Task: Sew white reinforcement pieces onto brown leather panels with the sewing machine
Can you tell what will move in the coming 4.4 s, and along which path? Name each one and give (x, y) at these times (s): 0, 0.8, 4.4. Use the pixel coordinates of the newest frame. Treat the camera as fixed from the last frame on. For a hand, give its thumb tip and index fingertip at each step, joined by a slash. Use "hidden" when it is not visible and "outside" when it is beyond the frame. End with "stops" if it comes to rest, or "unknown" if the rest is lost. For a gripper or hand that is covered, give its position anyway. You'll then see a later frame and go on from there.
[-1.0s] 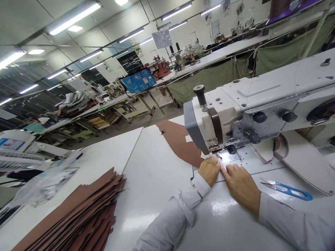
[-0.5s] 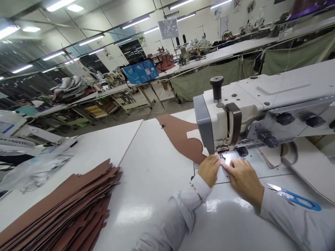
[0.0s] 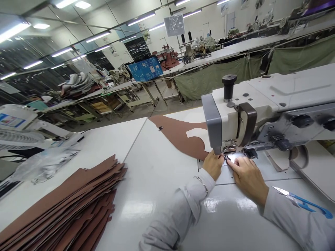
left hand: (219, 160)/(223, 159) (205, 156)/(212, 147) (278, 244)/(294, 230)
right hand: (234, 166)/(229, 164) (236, 169)/(230, 164) (221, 241)/(215, 229)

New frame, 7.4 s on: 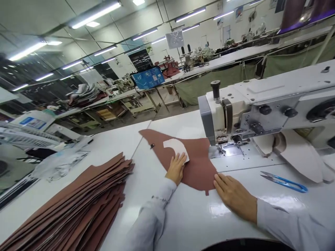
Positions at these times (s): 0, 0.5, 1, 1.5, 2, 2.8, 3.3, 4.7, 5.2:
brown leather panel: (183, 159) (182, 145) (182, 145) (181, 145) (185, 138) (186, 136) (186, 136) (188, 132) (187, 129)
white curved reinforcement piece: (177, 146) (203, 151) (203, 152) (203, 151) (207, 145) (207, 143) (207, 145) (207, 146) (206, 143)
left hand: (182, 166)/(188, 158) (207, 174)/(214, 171) (208, 175)/(213, 173) (208, 173)/(214, 172) (216, 166)/(222, 163) (218, 162)/(222, 160) (220, 162)/(222, 161) (221, 156)/(219, 159) (220, 156)/(219, 158)
right hand: (223, 190)/(214, 183) (217, 187)/(211, 186) (215, 187)/(211, 187) (217, 182)/(212, 183) (225, 170)/(221, 173) (225, 167)/(221, 169) (224, 167)/(221, 170) (215, 173)/(212, 167) (222, 168)/(219, 162)

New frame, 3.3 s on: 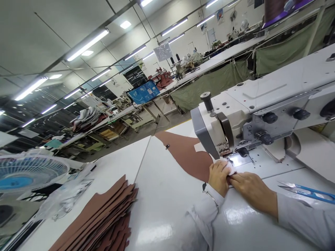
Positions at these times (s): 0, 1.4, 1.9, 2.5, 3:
brown leather panel: (187, 154) (187, 148) (187, 145) (187, 146) (183, 145)
white curved reinforcement piece: (212, 157) (212, 157) (210, 155) (209, 150) (204, 144)
left hand: (230, 174)/(232, 173) (230, 167)/(229, 170) (229, 166)/(228, 168) (228, 168)/(230, 168) (224, 165)/(228, 162)
right hand: (236, 181)/(233, 185) (226, 190)/(222, 182) (233, 184)/(229, 175) (235, 172)/(231, 168) (233, 171)/(231, 166)

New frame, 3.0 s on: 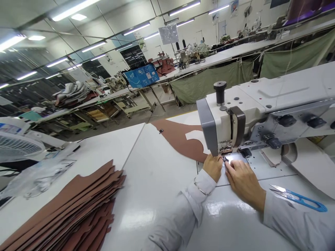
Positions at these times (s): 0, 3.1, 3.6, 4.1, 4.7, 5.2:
brown leather panel: hidden (30, 228) hidden hidden (174, 201) (192, 193)
left hand: (218, 163)/(222, 161) outside unknown

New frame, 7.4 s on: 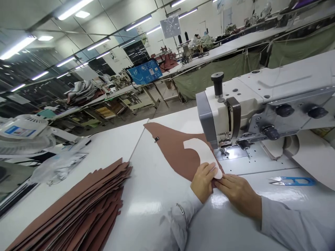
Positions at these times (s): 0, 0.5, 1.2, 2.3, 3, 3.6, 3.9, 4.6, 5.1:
brown leather panel: (178, 151) (180, 151) (179, 150) (183, 141) (185, 140) (186, 138) (187, 136) (187, 133) (187, 134)
white curved reinforcement piece: (204, 151) (207, 152) (206, 152) (208, 146) (209, 145) (210, 145) (213, 148) (212, 147) (209, 146)
left hand: (212, 176)/(220, 172) (215, 177)/(222, 173) (214, 175)/(222, 171) (219, 166)/(227, 163) (219, 163)/(227, 161) (222, 161)/(226, 160) (224, 160)/(226, 164) (223, 159)/(223, 162) (225, 159)/(224, 162)
right hand: (221, 185)/(215, 185) (221, 185)/(216, 187) (221, 186)/(216, 188) (226, 172)/(223, 176) (226, 169)/(224, 175) (225, 170)/(220, 172) (224, 182)/(215, 174) (216, 178)/(213, 170) (233, 169)/(228, 161)

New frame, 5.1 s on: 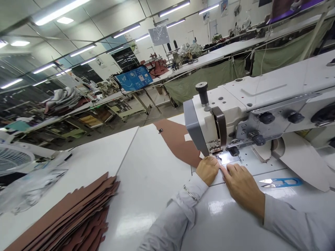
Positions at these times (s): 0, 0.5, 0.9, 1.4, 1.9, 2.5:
brown leather panel: (178, 142) (178, 141) (178, 140) (178, 141) (177, 140) (171, 141)
white curved reinforcement piece: (202, 153) (200, 150) (200, 151) (201, 150) (197, 142) (194, 139)
left hand: (218, 165)/(218, 167) (216, 167)/(219, 166) (216, 168)/(219, 164) (215, 168)/(219, 162) (213, 165)/(217, 160) (210, 164)/(215, 158)
right hand: (226, 175)/(222, 167) (225, 171)/(221, 167) (226, 173)/(221, 164) (227, 173)/(221, 166) (225, 169)/(220, 162) (225, 167)/(221, 163)

